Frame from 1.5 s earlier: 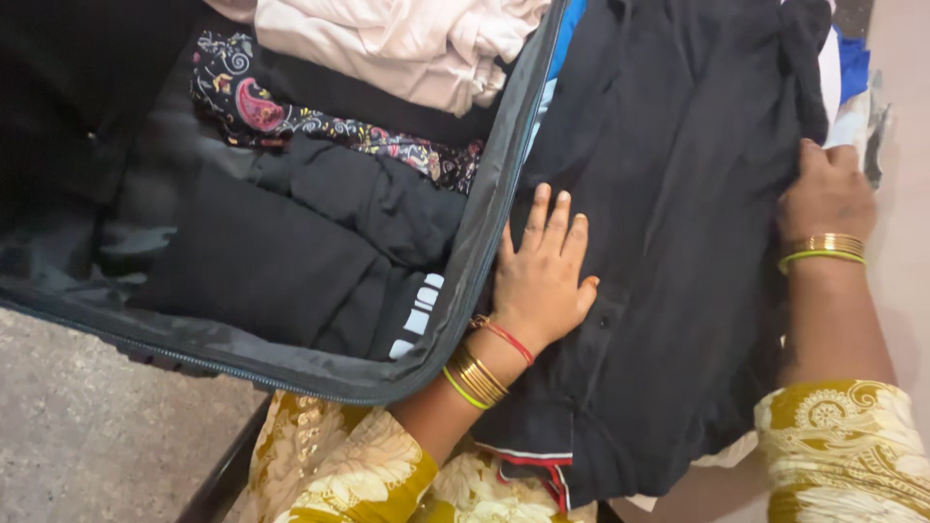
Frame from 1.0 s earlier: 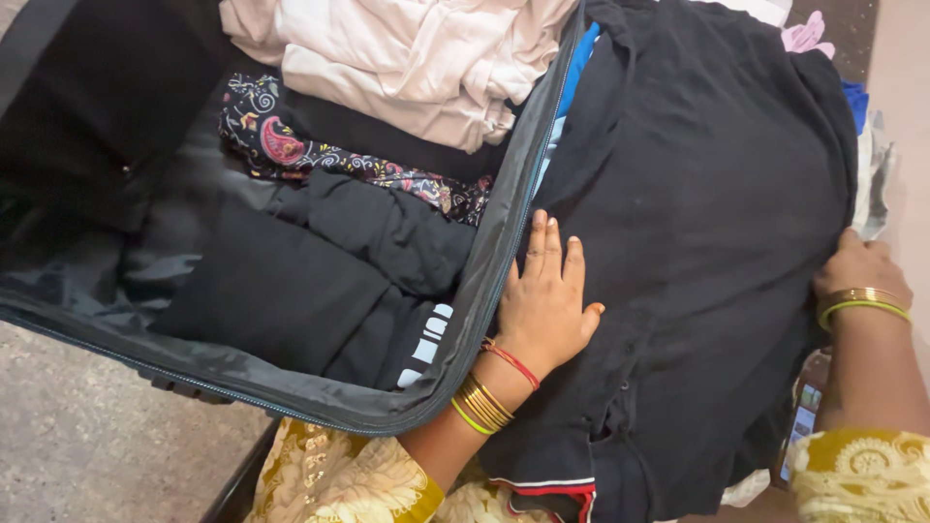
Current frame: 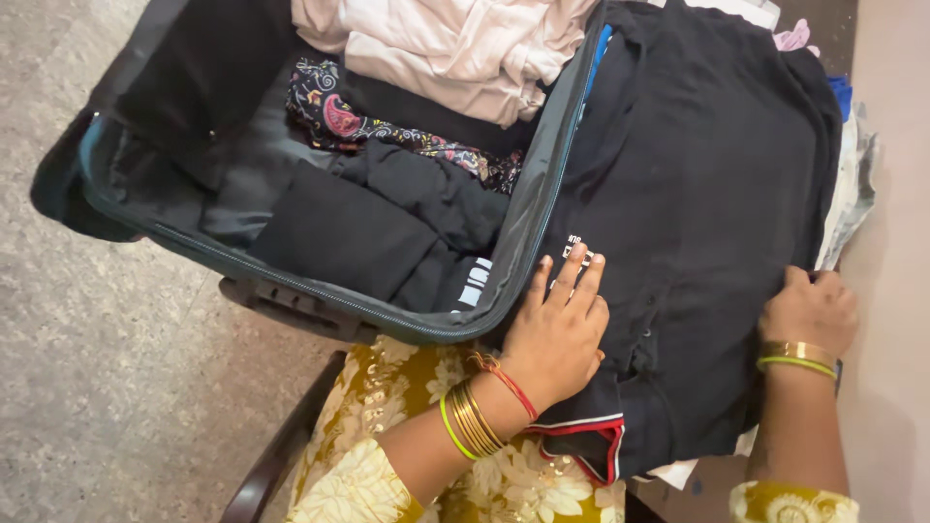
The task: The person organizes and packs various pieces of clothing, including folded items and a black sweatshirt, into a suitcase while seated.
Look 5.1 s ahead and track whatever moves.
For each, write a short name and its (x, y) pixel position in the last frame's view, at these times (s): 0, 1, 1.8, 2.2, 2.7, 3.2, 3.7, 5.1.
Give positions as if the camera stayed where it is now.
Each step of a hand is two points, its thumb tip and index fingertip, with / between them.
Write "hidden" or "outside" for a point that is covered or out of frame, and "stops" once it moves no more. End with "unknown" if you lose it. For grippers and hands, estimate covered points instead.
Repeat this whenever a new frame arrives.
black polo shirt with red-trimmed collar: (695, 232) (676, 310) stops
black kick boxing track pants: (363, 244) (363, 244) (363, 244) (363, 244) (363, 244) (392, 244) (381, 251) (347, 268)
left hand: (598, 355)/(594, 303) (363, 224)/(342, 180) (368, 259)/(352, 177) (389, 229)/(345, 174) (382, 241)/(346, 182) (369, 276)/(342, 200) (314, 275)/(325, 204) (294, 296)/(283, 254)
right hand: (788, 293)/(787, 281) (658, 332)/(703, 302) (661, 335)/(704, 305) (662, 336)/(705, 306) (662, 336)/(704, 304) (661, 335)/(704, 303) (660, 337)/(704, 304) (445, 277)/(416, 228)

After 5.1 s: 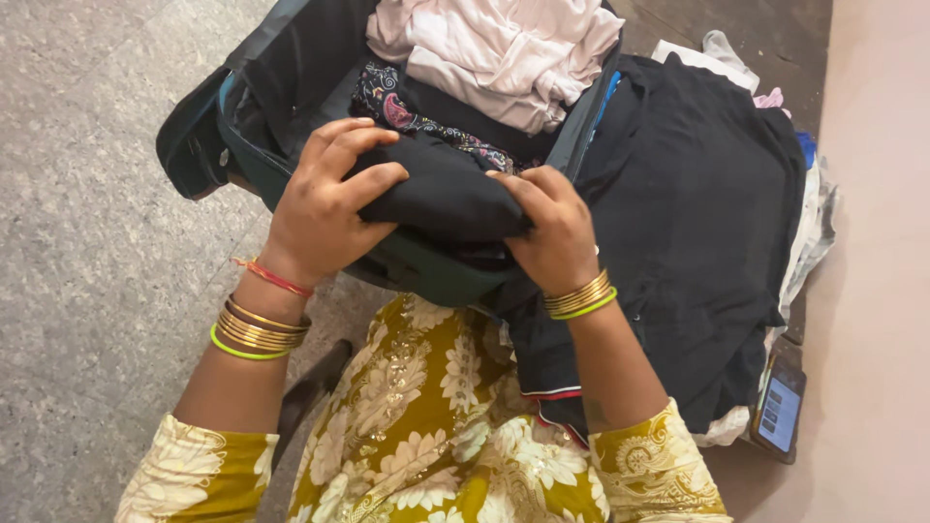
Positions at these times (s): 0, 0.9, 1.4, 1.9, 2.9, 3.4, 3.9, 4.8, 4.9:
black kick boxing track pants: (443, 192) (485, 259) (491, 256) (502, 257) (578, 289) (562, 304) (573, 332) (580, 327) (597, 336)
left hand: (388, 221)/(398, 175) (454, 284)/(444, 200) (451, 274)/(403, 156) (447, 277)/(416, 193) (560, 343)/(511, 251) (531, 366)/(484, 286) (493, 321)/(495, 303) (567, 326)/(569, 309) (584, 331)/(584, 315)
right hand: (504, 222)/(494, 172) (558, 304)/(539, 274) (557, 315)/(600, 258) (601, 345)/(557, 357) (664, 327)/(632, 298) (614, 360)/(612, 322) (652, 397)/(655, 345) (648, 435)/(641, 410) (685, 462)/(668, 423)

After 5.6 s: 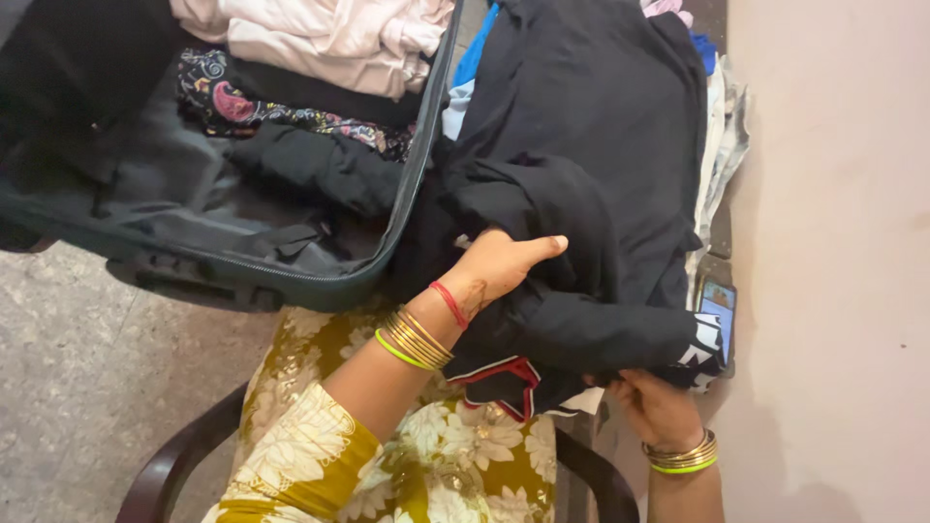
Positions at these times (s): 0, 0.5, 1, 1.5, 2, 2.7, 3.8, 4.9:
black kick boxing track pants: (559, 276) (599, 194) (576, 210) (579, 197) (577, 202) (557, 223) (546, 257) (544, 247)
left hand: (563, 238)/(561, 220) (618, 150)/(586, 152) (562, 225)/(523, 177) (558, 211)/(514, 144) (530, 212)/(559, 170) (523, 249)/(520, 247) (485, 345)/(499, 298) (485, 376)/(484, 336)
right hand: (625, 365)/(617, 352) (654, 265)/(663, 244) (684, 285)/(657, 274) (616, 257)/(652, 211) (587, 268)/(627, 211) (600, 298)/(602, 263) (559, 370)/(586, 335) (544, 346)/(568, 310)

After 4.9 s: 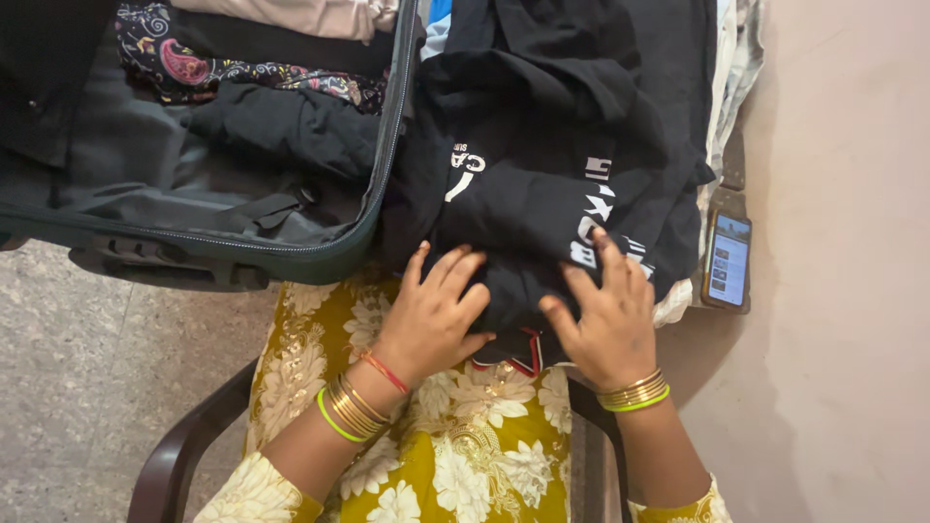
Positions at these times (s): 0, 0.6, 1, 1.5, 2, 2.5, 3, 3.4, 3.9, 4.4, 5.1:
black kick boxing track pants: (538, 196) (559, 143) (566, 125) (574, 131) (562, 145) (562, 171) (561, 168) (565, 170) (550, 165) (543, 182) (541, 187)
left hand: (486, 337)/(480, 296) (506, 248)/(501, 238) (510, 204)/(518, 154) (493, 238)/(510, 226) (490, 278)/(490, 218) (463, 324)/(489, 300) (447, 323)/(463, 314) (472, 258)/(473, 235) (530, 107)/(477, 76) (487, 244)/(479, 212) (473, 253)/(458, 230)
right hand: (544, 301)/(567, 261) (654, 154)/(674, 105) (581, 206)/(612, 140) (564, 301)/(570, 263) (564, 286)/(602, 225) (574, 367)/(556, 322) (549, 364)/(540, 323) (678, 137)/(724, 108) (610, 203)/(604, 179) (557, 364)/(544, 344) (588, 77)/(621, 48)

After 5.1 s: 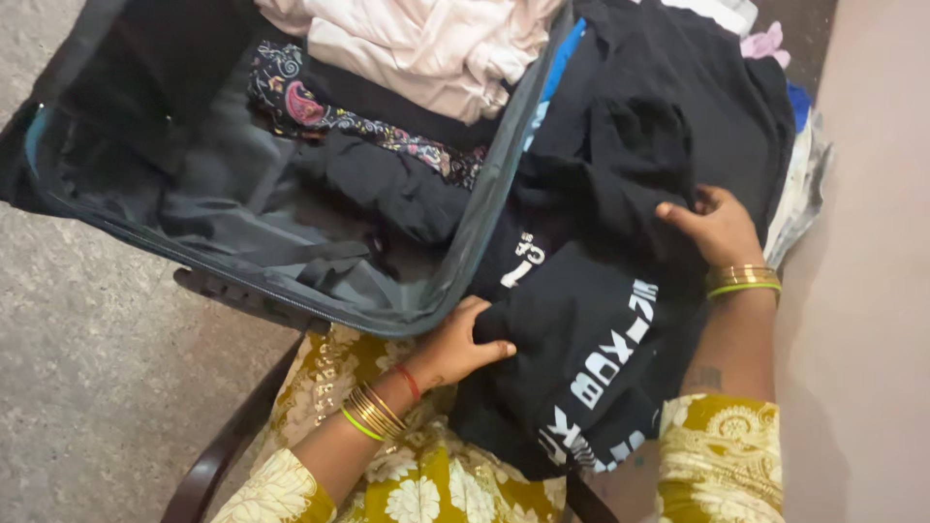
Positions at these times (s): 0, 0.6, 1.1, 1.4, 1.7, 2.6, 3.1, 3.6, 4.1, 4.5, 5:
black kick boxing track pants: (589, 298) (601, 266) (626, 235) (694, 199) (665, 227) (639, 258) (631, 271) (649, 262) (650, 236) (651, 236) (665, 225)
left hand: (511, 349)/(500, 317) (514, 341)/(499, 300) (515, 331)/(505, 305) (588, 276)/(580, 200) (562, 310)/(564, 271) (531, 349)/(519, 305) (550, 252)/(543, 216) (590, 290)/(563, 238) (571, 389)/(591, 334) (572, 387)/(590, 333) (575, 381)/(593, 327)
right hand: (661, 208)/(699, 183) (634, 204)/(676, 197) (724, 127)/(725, 148) outside (783, 141)/(778, 159) (702, 313)/(702, 286) (669, 326)/(673, 305) (708, 313)/(695, 289) (737, 227)/(719, 205) (722, 158)/(700, 140) (764, 109)/(736, 94)

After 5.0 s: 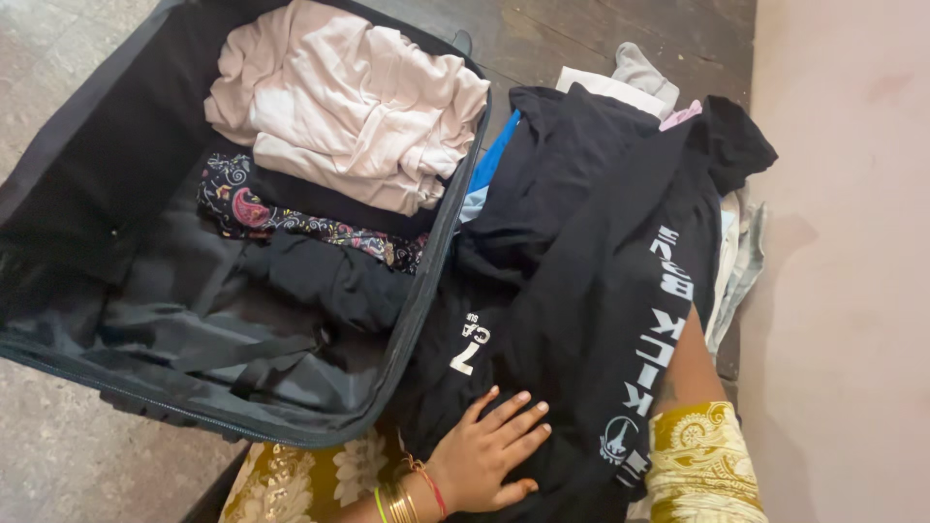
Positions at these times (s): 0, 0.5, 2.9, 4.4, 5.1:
black kick boxing track pants: (603, 320) (615, 310) (590, 290) (582, 360) (575, 375)
left hand: (532, 489)/(545, 429) (532, 484)/(546, 426) (528, 433)/(528, 419) (508, 509)/(532, 460) outside/(453, 502)
right hand: (677, 207)/(651, 194) (703, 191)/(676, 179) (714, 178)/(735, 183) (567, 493)/(616, 454) outside

